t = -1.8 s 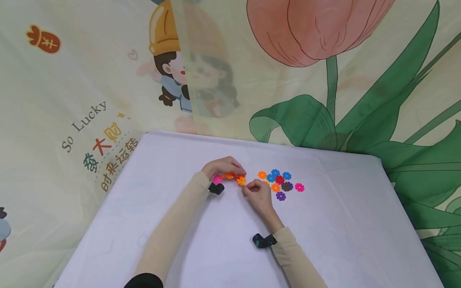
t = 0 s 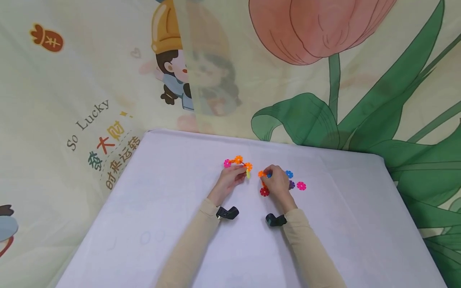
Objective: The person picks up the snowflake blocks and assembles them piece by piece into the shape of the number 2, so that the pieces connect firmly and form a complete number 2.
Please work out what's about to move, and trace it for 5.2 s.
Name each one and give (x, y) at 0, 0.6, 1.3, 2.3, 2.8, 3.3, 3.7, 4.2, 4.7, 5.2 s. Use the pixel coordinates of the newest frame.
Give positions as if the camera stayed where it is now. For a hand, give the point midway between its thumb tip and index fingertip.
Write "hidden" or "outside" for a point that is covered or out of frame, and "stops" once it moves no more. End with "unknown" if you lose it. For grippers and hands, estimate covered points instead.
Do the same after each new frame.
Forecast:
orange snowflake block: (262, 174) (254, 178) (249, 178) (247, 178) (246, 180) (246, 182) (246, 181) (251, 172) stops
red snowflake block: (264, 191) (264, 191) (264, 191) (264, 191) (264, 191) (264, 191) (264, 191) (264, 191) (263, 191) (262, 176)
right hand: (262, 176) (254, 177) (251, 178) (249, 177) (249, 178) (248, 180) (248, 178) (262, 175) (260, 193) (259, 177)

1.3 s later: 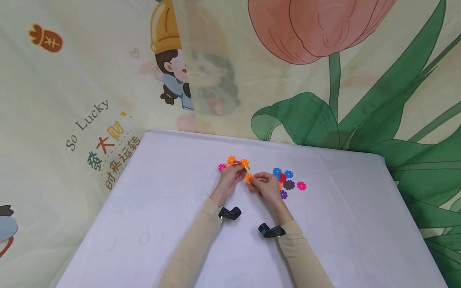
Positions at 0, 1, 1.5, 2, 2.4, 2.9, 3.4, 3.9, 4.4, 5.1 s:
orange snowflake block: (249, 178) (247, 178) (246, 180) (246, 182) (245, 181) (251, 172) stops
red snowflake block: (264, 192) (264, 192) (264, 192) (264, 192) (264, 192) (264, 192) (263, 191) (262, 176) (260, 173) hidden
left hand: (243, 165) (244, 166) (243, 168) (243, 169) (245, 169) (249, 175) (249, 173) (250, 172) (251, 173) (244, 163)
right hand: (250, 178) (248, 177) (248, 178) (247, 180) (248, 178) (262, 175) (260, 193) (259, 177) (257, 172) (256, 172)

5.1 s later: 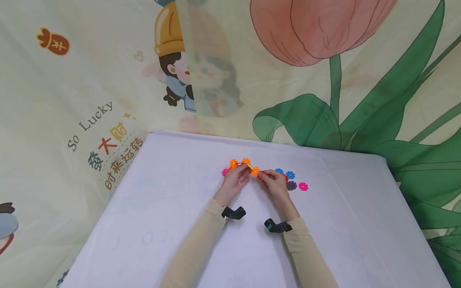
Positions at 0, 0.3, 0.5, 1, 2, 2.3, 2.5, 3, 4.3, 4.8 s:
orange and pink snowflake block chain: (240, 163) (242, 164) (243, 165) (241, 174) (235, 185) (235, 185) (234, 186) (233, 186) (234, 191) (233, 191)
yellow snowflake block: (251, 166) (253, 167) (253, 169) (252, 173) (242, 181) (242, 181) (241, 182) (239, 181) (239, 186) (239, 186)
orange snowflake block: (255, 171) (257, 172) (258, 172) (258, 175) (248, 177) (247, 178) (246, 180) (245, 178) (244, 183) (244, 184)
red snowflake block: hidden hidden hidden (263, 177) (255, 179) (254, 179) (253, 181) stops
left hand: (246, 164) (248, 167) (251, 172) (246, 167) (245, 177) (245, 178) (245, 180) (243, 178) (245, 182) (245, 182)
right hand: (258, 173) (259, 173) (260, 173) (261, 174) (253, 180) (252, 180) (250, 181) (258, 180) (269, 190) (269, 188)

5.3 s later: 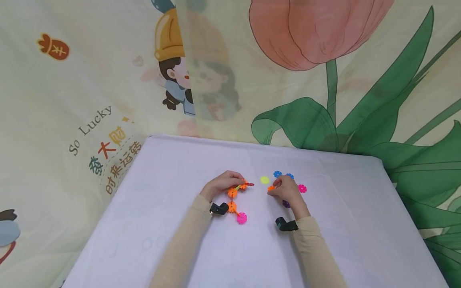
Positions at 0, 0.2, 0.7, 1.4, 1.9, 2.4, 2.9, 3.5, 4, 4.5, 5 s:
yellow snowflake block: (238, 188) (238, 188) (239, 188) (238, 189) (238, 188) (238, 188) (238, 188) (235, 193) (232, 192) stops
orange snowflake block: (243, 186) (243, 186) (244, 186) (243, 187) (243, 187) (243, 186) (243, 185) (241, 188) (238, 188) (234, 190) (234, 189)
red snowflake block: (250, 184) (250, 184) (250, 184) (249, 185) (249, 185) (249, 185) (249, 185) hidden hidden hidden (240, 187)
orange snowflake block: (271, 189) (272, 190) (258, 185) (255, 187) (255, 187) (256, 186) (256, 186) (252, 184) (250, 186) (246, 187) (245, 186)
purple snowflake block: (286, 204) (286, 204) (286, 204) (286, 204) (286, 204) (287, 201) (288, 198) (268, 185) (259, 185) (253, 187) (252, 184)
right hand: (270, 191) (272, 191) (259, 181) (256, 185) (257, 185) (265, 183) (281, 202) (267, 189) (258, 188) (251, 189) (279, 194)

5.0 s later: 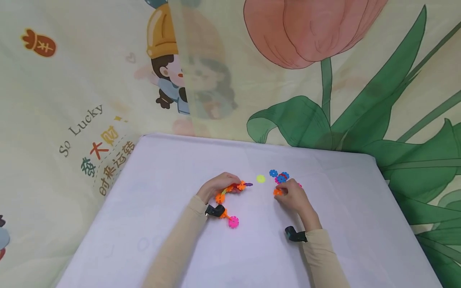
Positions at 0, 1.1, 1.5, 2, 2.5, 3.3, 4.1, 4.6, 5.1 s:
orange and pink snowflake block chain: (221, 198) (221, 197) (221, 197) (230, 188) (239, 172) (233, 173) (237, 168) stops
yellow snowflake block: (224, 192) (224, 192) (227, 186) (231, 179) (235, 172) (233, 171) (237, 168) stops
orange snowflake block: (230, 189) (230, 189) (230, 191) (236, 180) (241, 171) stops
red snowflake block: (236, 186) (236, 190) (237, 186) (239, 182) (246, 174) (239, 180) (236, 178) stops
orange snowflake block: (241, 186) (241, 187) (241, 190) (244, 183) (251, 178) (239, 186) (234, 182) stops
purple snowflake block: (249, 184) (249, 186) (249, 187) (251, 184) (256, 182) (240, 192) (230, 188) stops
orange snowflake block: (277, 192) (255, 186) (255, 188) (256, 188) (260, 188) (240, 198) (227, 193) stops
yellow snowflake block: (261, 178) (261, 178) (261, 178) (261, 178) (261, 178) (261, 178) (254, 183) (234, 190) (234, 189)
left hand: (241, 186) (242, 187) (242, 188) (239, 178) (224, 174) (238, 195) (225, 189) stops
right hand: (275, 193) (257, 184) (255, 185) (258, 186) (261, 184) (247, 192) (254, 182) (236, 191) (235, 190)

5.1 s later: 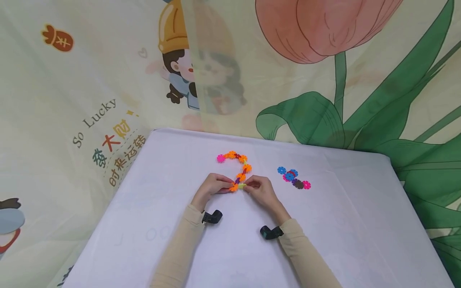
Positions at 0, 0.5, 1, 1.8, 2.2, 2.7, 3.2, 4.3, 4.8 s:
blue snowflake block: (289, 177) (289, 177) (289, 177) (289, 177) (289, 177) (285, 174) (281, 171) (282, 181) (282, 181)
right hand: (243, 187) (242, 187) (240, 188) (239, 187) (251, 178) (283, 170) (280, 172) (286, 175) (289, 177)

